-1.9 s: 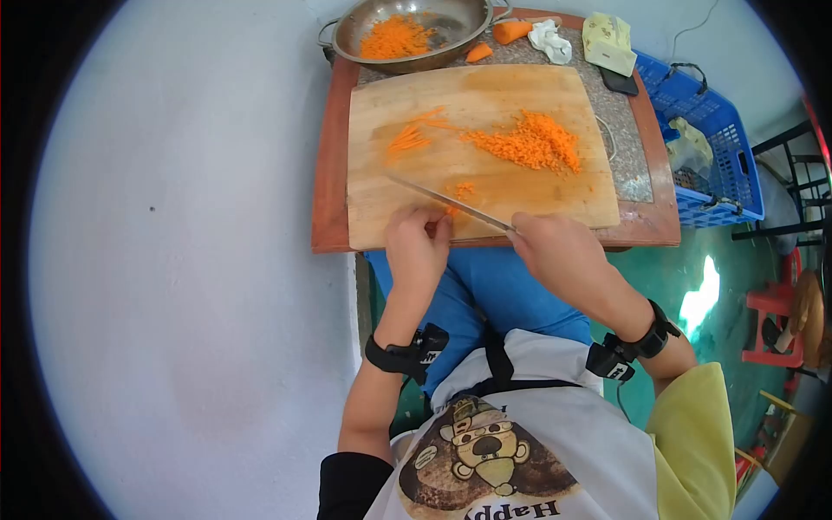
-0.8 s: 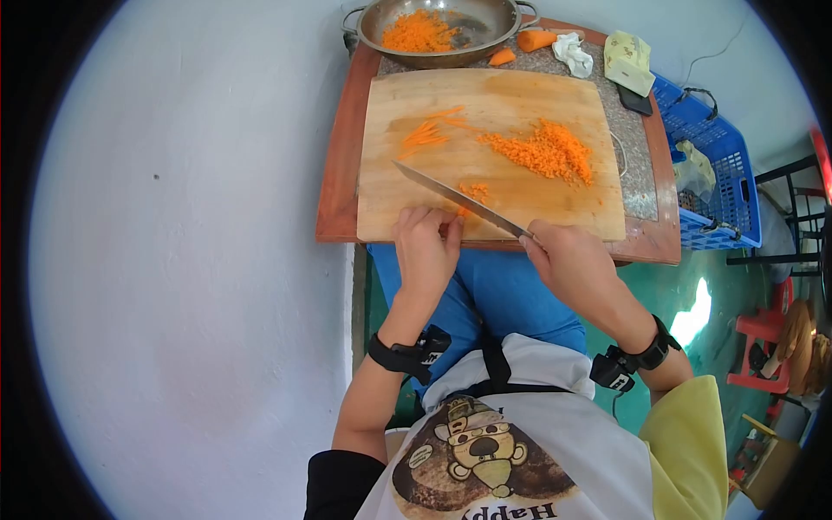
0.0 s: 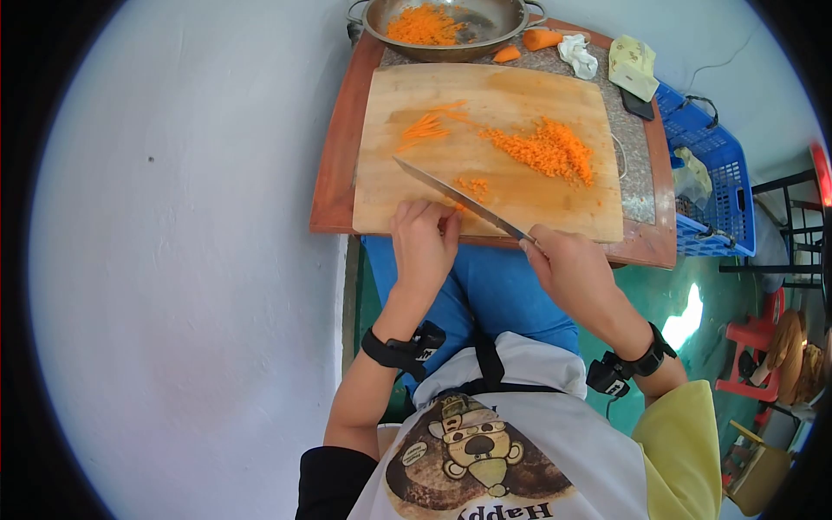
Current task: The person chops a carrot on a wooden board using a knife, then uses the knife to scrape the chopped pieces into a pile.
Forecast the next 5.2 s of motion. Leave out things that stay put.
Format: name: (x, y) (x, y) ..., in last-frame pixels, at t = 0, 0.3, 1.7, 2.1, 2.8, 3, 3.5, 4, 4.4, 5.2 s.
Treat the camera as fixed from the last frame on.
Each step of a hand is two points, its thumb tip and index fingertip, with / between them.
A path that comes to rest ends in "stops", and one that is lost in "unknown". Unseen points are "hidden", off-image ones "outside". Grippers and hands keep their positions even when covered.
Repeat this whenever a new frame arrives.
steel cleaver: (465, 201) (465, 204) (451, 199) (456, 194) (456, 199) (455, 200) (456, 198) (450, 198) stops
right hand: (528, 247)/(541, 251) (525, 246)/(538, 249) (513, 240)/(525, 243) (523, 236)/(535, 240) (522, 241)/(535, 243) (524, 241)/(537, 243) (518, 237)/(530, 240) unknown

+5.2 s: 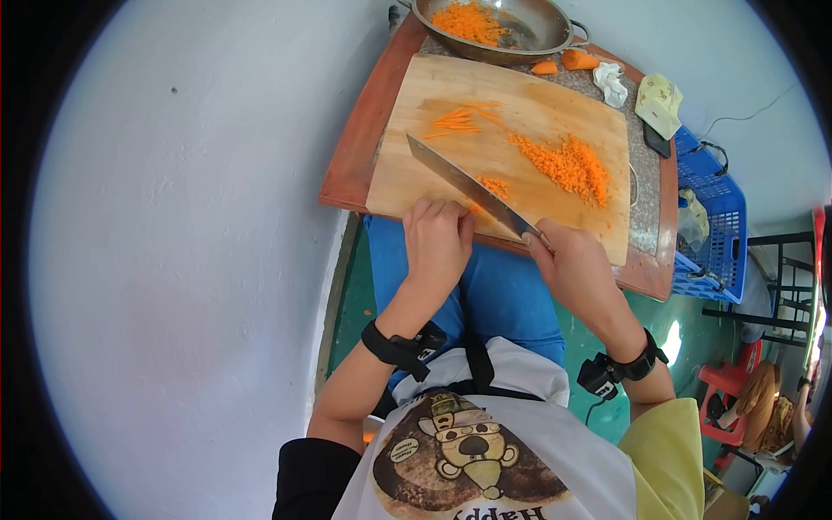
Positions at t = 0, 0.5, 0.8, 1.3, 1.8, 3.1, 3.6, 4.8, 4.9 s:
steel cleaver: (473, 190) (464, 187) (478, 182) (475, 192) (473, 187) (543, 171) (497, 205) (494, 190) (491, 198)
right hand: (530, 240)/(542, 244) (523, 236)/(536, 241) (532, 226)/(542, 231) (532, 239)/(542, 244) (527, 227)/(534, 231) (595, 217)/(618, 229) (558, 245)/(570, 250) (553, 232)/(563, 236) (552, 241)/(563, 245)

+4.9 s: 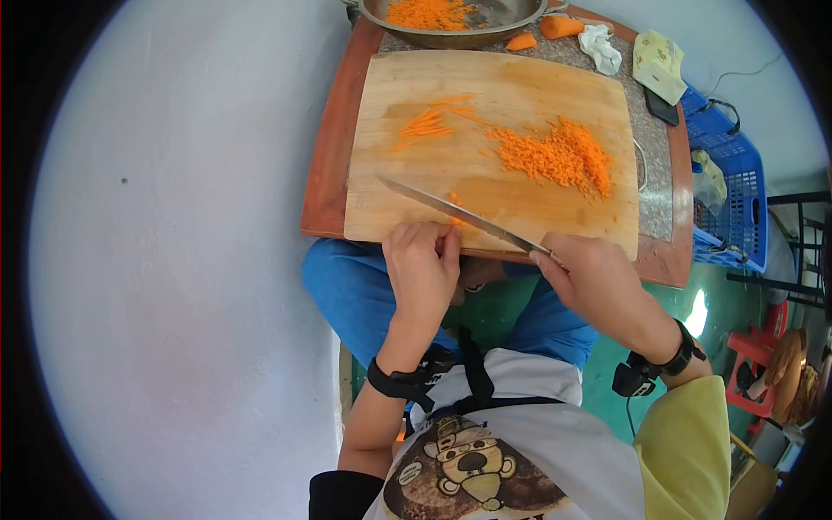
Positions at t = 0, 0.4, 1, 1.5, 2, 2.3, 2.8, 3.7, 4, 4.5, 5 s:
steel cleaver: (468, 217) (465, 218) (459, 220) (452, 219) (462, 215) (457, 222) (442, 220) (450, 222) stops

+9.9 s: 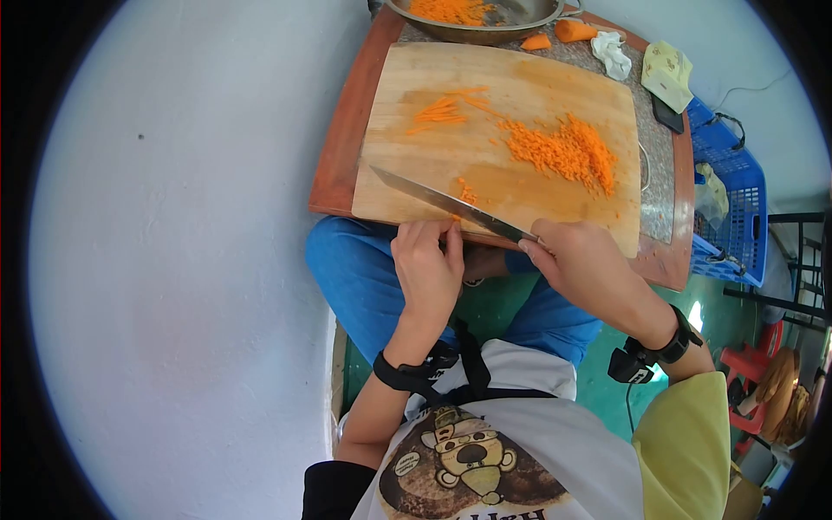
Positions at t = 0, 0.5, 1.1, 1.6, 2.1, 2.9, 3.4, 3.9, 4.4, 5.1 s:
steel cleaver: (455, 205) (450, 210) (449, 208) (440, 213) (447, 212) (450, 208) (454, 204) (451, 214) (450, 209) (451, 207)

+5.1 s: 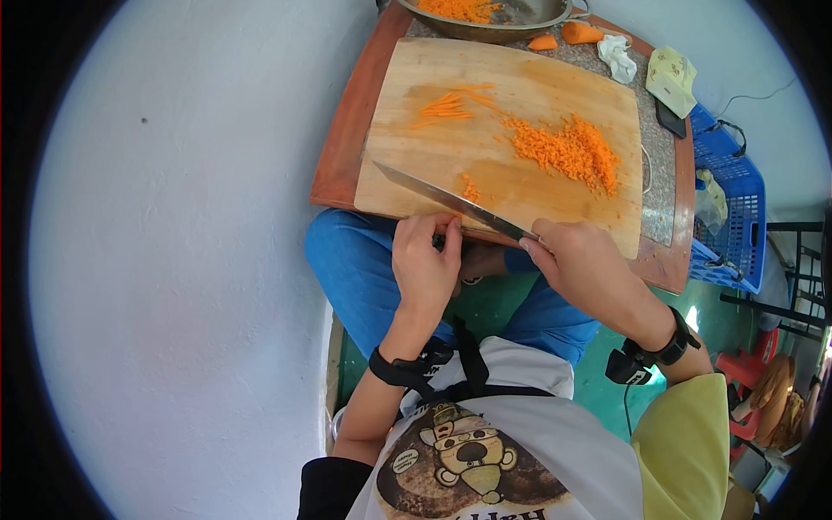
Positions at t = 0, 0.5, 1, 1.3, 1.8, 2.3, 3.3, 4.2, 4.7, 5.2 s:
steel cleaver: (455, 201) (469, 187) (471, 191) (505, 170) (488, 195) (566, 148) (624, 200) (616, 199) (591, 187) (572, 210)
small heap of diced carrot: (471, 190) (504, 171) (537, 154) hidden hidden hidden hidden hidden hidden hidden
left hand: (453, 221)/(447, 219) (455, 215)/(451, 217) (393, 191)/(392, 189) (375, 190)/(373, 198) (354, 190)/(365, 213) (386, 169)/(395, 183) (586, 192)/(578, 130) (581, 96)/(568, 80) (434, 112)/(424, 96) (451, 118)/(439, 109)
right hand: (528, 243)/(545, 248) (538, 231)/(552, 237) (534, 228)/(546, 228) (559, 204)/(581, 207) (551, 224)/(568, 223) (624, 205)/(631, 203) (657, 239)/(664, 228) (660, 246)/(664, 235) (642, 245)/(643, 243) (630, 255)/(626, 248)

